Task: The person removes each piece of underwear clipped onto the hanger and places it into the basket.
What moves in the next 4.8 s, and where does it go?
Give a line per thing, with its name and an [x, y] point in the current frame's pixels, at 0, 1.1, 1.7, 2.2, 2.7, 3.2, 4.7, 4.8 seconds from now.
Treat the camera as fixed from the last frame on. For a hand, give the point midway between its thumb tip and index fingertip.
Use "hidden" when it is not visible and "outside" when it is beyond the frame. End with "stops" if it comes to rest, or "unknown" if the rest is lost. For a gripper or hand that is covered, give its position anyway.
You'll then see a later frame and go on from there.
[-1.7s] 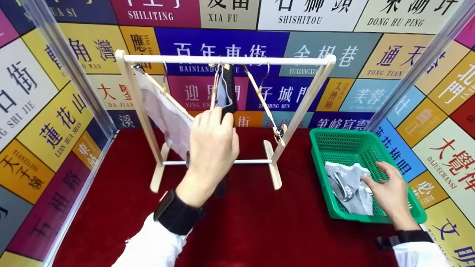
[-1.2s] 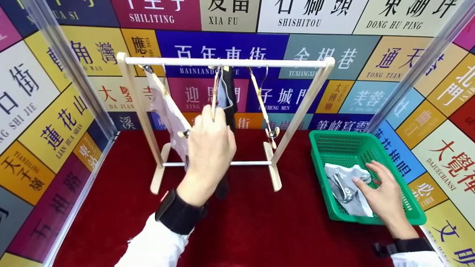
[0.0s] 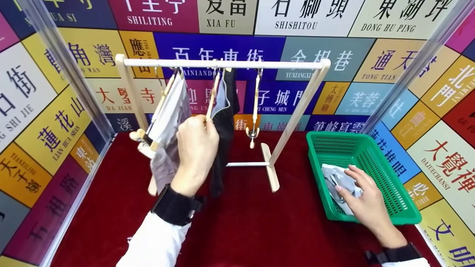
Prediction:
dark striped underwear: [224, 130] [221, 133] [218, 151] [217, 161] [219, 172] [225, 179] [241, 203] [243, 204]
wooden clip hanger: [212, 99] [207, 100] [210, 120] [209, 133] [209, 146] [220, 153] [248, 176] [249, 176]
left hand: [215, 120] [205, 126] [204, 149] [200, 162] [200, 172] [207, 178] [227, 185] [229, 185]
right hand: [345, 176] [341, 178] [339, 179] [339, 181] [337, 181] [335, 179] [327, 174] [326, 173]

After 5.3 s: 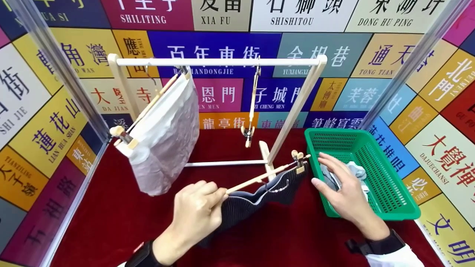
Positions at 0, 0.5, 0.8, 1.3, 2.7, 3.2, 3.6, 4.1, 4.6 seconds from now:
dark striped underwear: [246, 206] [249, 210] [251, 212] [252, 215] [255, 213] [252, 215] [254, 222] stops
wooden clip hanger: [257, 179] [263, 186] [267, 189] [270, 191] [273, 187] [274, 187] [276, 186] [276, 187] [278, 189]
left hand: [232, 187] [237, 192] [240, 195] [240, 195] [244, 188] [246, 189] [248, 187] [250, 189] [252, 190]
right hand: [319, 166] [313, 164] [312, 164] [315, 168] [322, 171] [324, 172] [325, 169] [315, 174] [307, 182]

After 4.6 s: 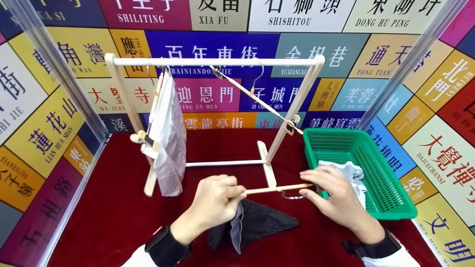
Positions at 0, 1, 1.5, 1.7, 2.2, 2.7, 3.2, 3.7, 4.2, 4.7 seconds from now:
wooden clip hanger: [276, 189] [277, 189] [280, 187] [282, 187] [284, 186] [285, 184] [286, 183] [287, 183] [289, 182] [291, 182]
left hand: [250, 190] [248, 180] [245, 178] [246, 179] [247, 178] [248, 175] [250, 174] [251, 174] [253, 173] [255, 171]
right hand: [305, 181] [309, 185] [312, 185] [314, 185] [315, 184] [317, 183] [319, 183] [319, 183] [323, 183] [324, 182]

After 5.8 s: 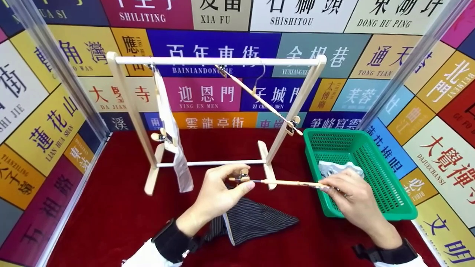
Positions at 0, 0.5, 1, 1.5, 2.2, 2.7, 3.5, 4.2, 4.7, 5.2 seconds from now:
wooden clip hanger: [291, 182] [291, 184] [288, 185] [287, 187] [285, 188] [283, 186] [258, 172] [236, 159] [224, 145] [214, 128]
left hand: [257, 172] [261, 172] [265, 177] [266, 182] [265, 189] [260, 188] [241, 182] [223, 174] [215, 163] [206, 150]
right hand: [324, 184] [322, 185] [321, 186] [318, 186] [316, 185] [320, 179] [323, 180] [306, 189] [300, 194] [293, 197]

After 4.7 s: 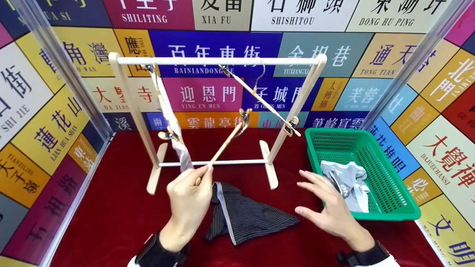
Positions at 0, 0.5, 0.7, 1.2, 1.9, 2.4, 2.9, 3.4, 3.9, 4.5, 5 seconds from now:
wooden clip hanger: [225, 145] [215, 128] [211, 121] [209, 102] [207, 92] [209, 93] [212, 95] [206, 97] [207, 100] stops
left hand: [216, 163] [207, 150] [205, 145] [207, 124] [206, 108] [208, 109] [209, 112] [210, 116] [213, 121] [219, 126] [223, 133]
right hand: [301, 193] [294, 197] [292, 198] [287, 200] [287, 202] [285, 202] [277, 204] [268, 208] [259, 211] [256, 214] [256, 212]

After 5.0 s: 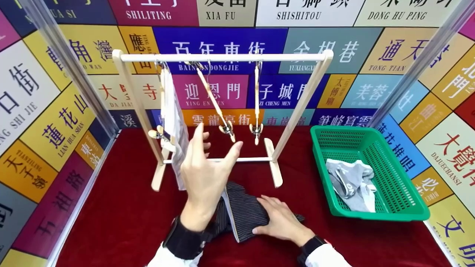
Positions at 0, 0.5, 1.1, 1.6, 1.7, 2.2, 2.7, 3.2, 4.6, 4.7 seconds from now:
dark striped underwear: [245, 212] [245, 212] [244, 212] [244, 211] [244, 211] [242, 210] [245, 210] [264, 203] [367, 158] [373, 158]
left hand: [226, 131] [223, 139] [210, 139] [193, 135] [187, 132] [165, 124] [161, 122] stops
right hand: [260, 210] [262, 209] [264, 214] [264, 216] [265, 216] [265, 213] [271, 204] [284, 191] [394, 146] [398, 146]

